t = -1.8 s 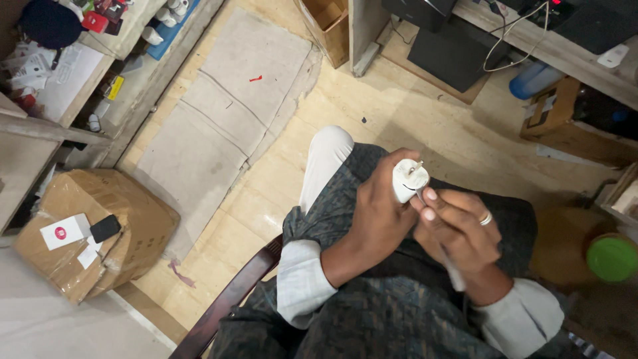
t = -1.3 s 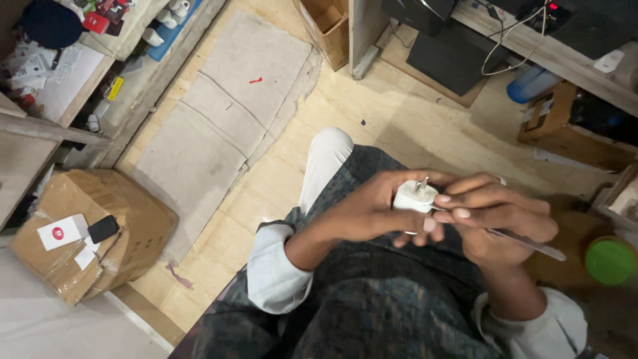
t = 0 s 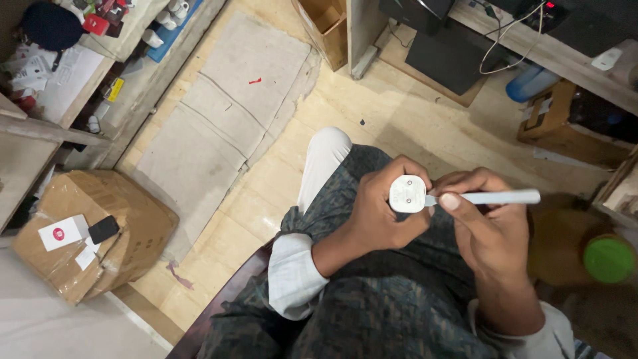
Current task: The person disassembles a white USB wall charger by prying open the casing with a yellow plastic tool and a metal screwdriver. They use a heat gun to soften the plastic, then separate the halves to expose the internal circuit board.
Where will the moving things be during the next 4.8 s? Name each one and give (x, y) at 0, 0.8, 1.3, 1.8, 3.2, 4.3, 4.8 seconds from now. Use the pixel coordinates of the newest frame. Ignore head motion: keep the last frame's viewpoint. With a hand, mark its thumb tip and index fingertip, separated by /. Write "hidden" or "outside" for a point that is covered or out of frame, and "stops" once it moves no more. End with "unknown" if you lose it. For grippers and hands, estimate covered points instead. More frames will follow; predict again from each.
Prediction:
white USB charger body: (406, 196) (414, 201) (409, 201) (402, 206) (398, 204) (407, 200) (392, 206)
white charger cap with two pins: (408, 193) (421, 192) (415, 191) (409, 184) (407, 184) (411, 182) (396, 191)
flat metal pry tool: (482, 198) (511, 220) (490, 166) (474, 163) (441, 201) (435, 207) (470, 200)
left hand: (430, 205)/(423, 186) (434, 216)/(434, 196) (430, 213)/(432, 196) (407, 189)/(423, 191) (401, 173)/(413, 194) (406, 196)/(416, 181) (409, 205)/(408, 197)
right hand: (451, 199)/(455, 197) (458, 206)/(468, 208) (455, 176)/(455, 186) (446, 171)/(445, 178) (465, 207)/(454, 194) (455, 212)/(447, 198) (494, 208)/(479, 193)

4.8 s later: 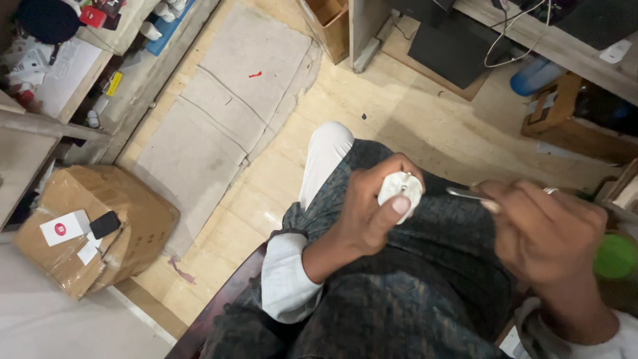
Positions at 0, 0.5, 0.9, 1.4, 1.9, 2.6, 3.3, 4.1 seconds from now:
white USB charger body: (397, 202) (400, 209) (408, 210) (410, 201) (391, 184) (393, 202) (399, 206) (410, 191)
white charger cap with two pins: (402, 187) (408, 187) (417, 189) (415, 181) (396, 170) (399, 182) (408, 187) (416, 176)
flat metal pry tool: (476, 196) (445, 208) (439, 205) (429, 198) (420, 198) (462, 173) (419, 196) (429, 191)
left hand: (415, 203)/(413, 194) (410, 182)/(417, 200) (418, 183)/(424, 198) (398, 173)/(422, 188) (423, 173)/(407, 161) (393, 188)/(412, 186) (399, 178)/(416, 190) (429, 193)/(413, 161)
right hand: (500, 205)/(485, 190) (464, 210)/(458, 193) (471, 209)/(455, 192) (451, 206)/(445, 190) (429, 199)/(423, 186) (468, 177)/(460, 167) (430, 198)/(428, 185) (449, 202)/(440, 175)

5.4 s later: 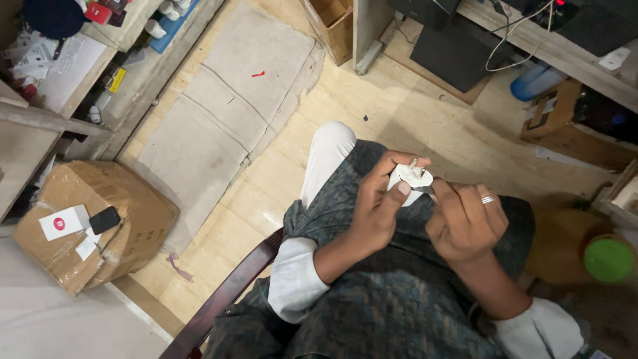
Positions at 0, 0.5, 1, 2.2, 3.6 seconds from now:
white charger cap with two pins: (415, 176) (420, 173) (420, 173) (432, 192) (475, 199)
flat metal pry tool: (429, 192) (437, 190) hidden (490, 203) (532, 185)
left hand: (410, 181)/(420, 159) (426, 185)/(429, 151) (426, 181)/(426, 158) (404, 195)/(422, 160) (384, 206)/(401, 170)
right hand: (443, 191)/(438, 178) (442, 186)/(441, 175) (437, 196)/(433, 179) (444, 188)/(450, 169) (489, 183)/(478, 186)

